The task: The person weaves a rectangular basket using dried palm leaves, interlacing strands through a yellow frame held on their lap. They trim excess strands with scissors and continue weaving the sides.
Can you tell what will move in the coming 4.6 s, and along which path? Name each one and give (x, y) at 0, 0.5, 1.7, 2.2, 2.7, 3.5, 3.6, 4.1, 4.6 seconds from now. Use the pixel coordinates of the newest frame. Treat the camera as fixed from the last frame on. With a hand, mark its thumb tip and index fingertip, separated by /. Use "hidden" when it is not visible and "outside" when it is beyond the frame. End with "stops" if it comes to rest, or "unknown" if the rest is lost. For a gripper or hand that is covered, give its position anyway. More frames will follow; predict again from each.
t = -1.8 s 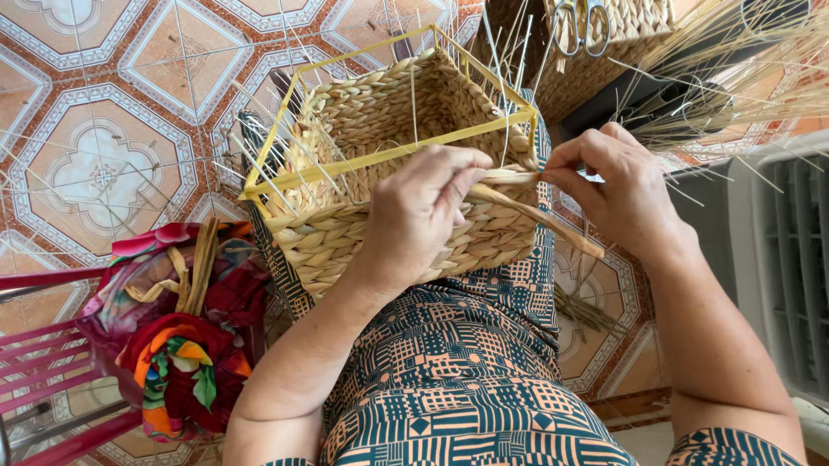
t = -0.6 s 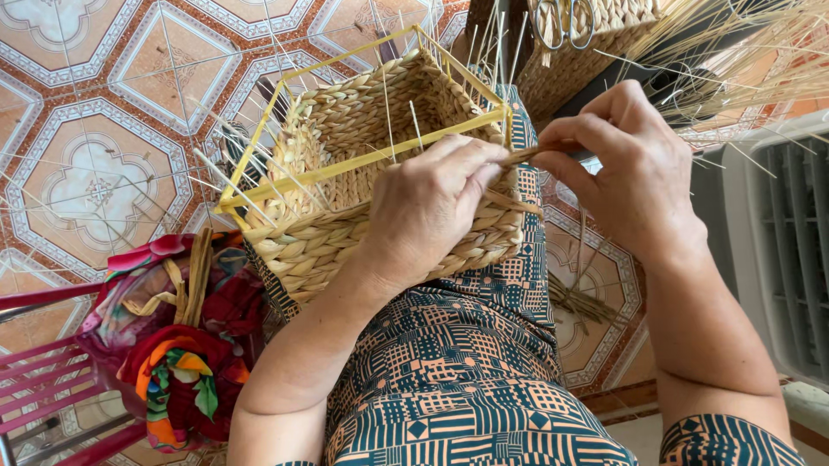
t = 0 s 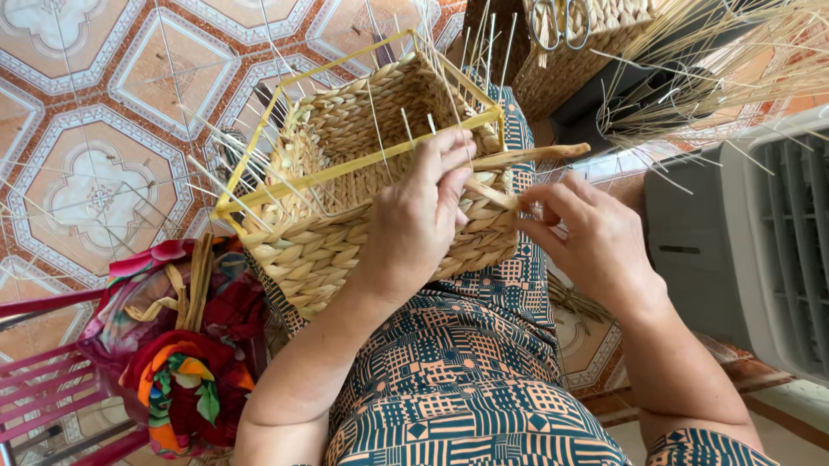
left hand: (469, 173)/(462, 144) (498, 195)/(483, 171) (493, 193)/(495, 156) (468, 217)/(474, 197) (345, 127)/(343, 111) (418, 161)/(409, 155) (390, 157)/(379, 155) (386, 200)/(393, 182) (497, 118)/(471, 153)
right hand: (528, 213)/(536, 195) (492, 158)/(487, 141) (566, 158)/(556, 139) (538, 202)/(547, 202) (491, 188)/(512, 169) (502, 201)/(487, 161) (499, 197)/(486, 159) (508, 176)/(501, 164) (512, 158)/(503, 149)

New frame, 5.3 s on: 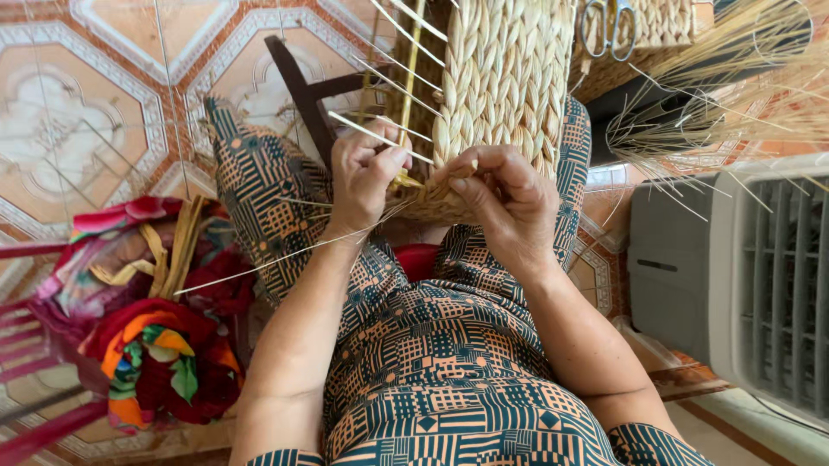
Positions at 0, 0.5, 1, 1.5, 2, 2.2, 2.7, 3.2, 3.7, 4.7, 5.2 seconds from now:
woven basket with yellow frame: (473, 97) (460, 138) (456, 142) (454, 141) (451, 137) (452, 135) (449, 138) (451, 140) (454, 137) stops
left hand: (403, 148)/(407, 157) (432, 221)/(422, 217) (431, 220)/(427, 219) (430, 229)/(418, 220) (425, 224)/(421, 221) (430, 225)/(427, 219) (425, 224)/(422, 221) (424, 225)/(422, 220) (425, 223)/(428, 218) (390, 205)/(421, 215) (409, 214)/(423, 210)
right hand: (460, 181)/(466, 168) (465, 223)/(464, 212) (456, 230)/(461, 216) (441, 218)/(446, 209) (432, 215)/(442, 207) (438, 214)/(446, 208) (446, 223)/(454, 215) (451, 224)/(453, 214) (444, 224)/(444, 220) (438, 216)/(443, 212) (433, 223)/(435, 212)

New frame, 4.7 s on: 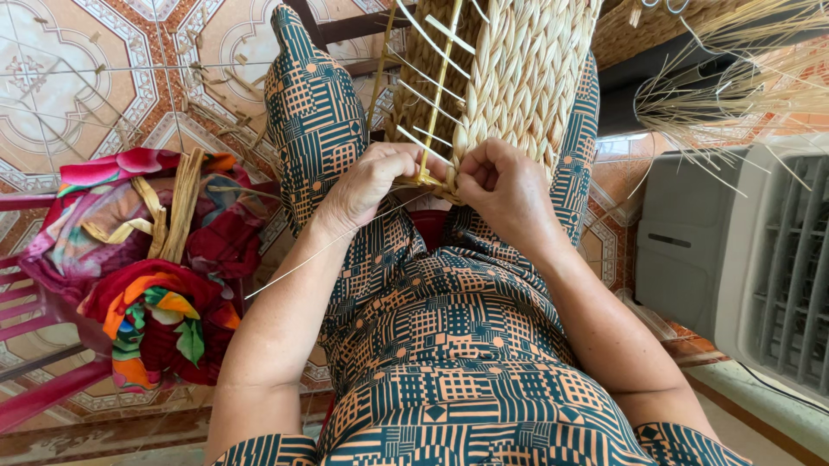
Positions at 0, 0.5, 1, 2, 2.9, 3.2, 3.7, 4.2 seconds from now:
woven basket with yellow frame: (487, 88) (488, 83) (485, 99) (484, 104) (478, 98) (478, 98) (482, 93) (502, 63)
left hand: (413, 163)/(444, 176) (434, 174)/(448, 170) (450, 187)/(457, 175) (461, 190)/(476, 185) (451, 172)/(446, 159) (458, 154)/(447, 142) (367, 152)/(397, 133) (424, 113)/(446, 114)
right hand: (463, 178)/(468, 174) (458, 185)/(461, 173) (451, 189)/(460, 179) (474, 190)/(469, 177) (471, 184)/(462, 175) (472, 184)/(463, 177) (467, 207)/(501, 138) (509, 152)/(572, 82)

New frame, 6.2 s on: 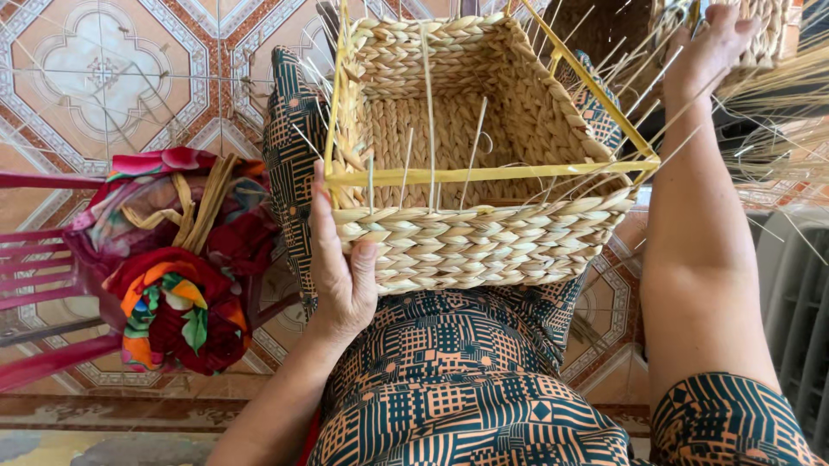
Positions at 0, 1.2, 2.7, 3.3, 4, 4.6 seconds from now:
woven basket with yellow frame: (466, 155) (483, 148) (482, 157) (475, 151) (475, 154) (481, 161)
metal scissors: hidden (545, 217) (549, 273) (569, 225) (609, 231) (587, 244)
left hand: (366, 238)/(317, 182) (480, 160)/(472, 121) (433, 84)/(416, 102) (539, 152)/(528, 150) (571, 140)/(572, 124) (537, 38)/(515, 51)

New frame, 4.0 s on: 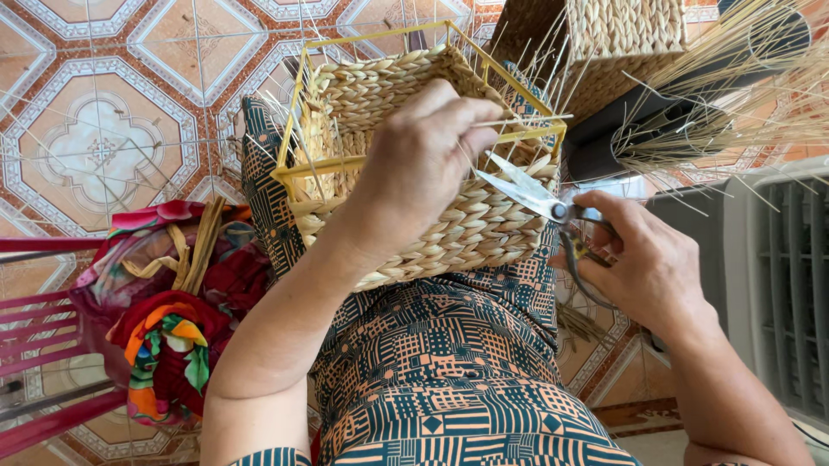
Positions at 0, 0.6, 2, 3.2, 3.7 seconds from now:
woven basket with yellow frame: (422, 160) (420, 160) (421, 159) (416, 156) (335, 161)
metal scissors: (558, 211) (545, 228) (439, 303) (583, 272) (586, 162)
left hand: (500, 134)/(498, 121) (441, 52)/(427, 66) (367, 234)/(384, 204) (312, 249)/(299, 220) (136, 141)/(135, 112)
right hand: (565, 257)/(584, 199) (563, 265)/(565, 212) (472, 291)/(448, 256) (545, 260)/(570, 230) (567, 170)/(597, 142)

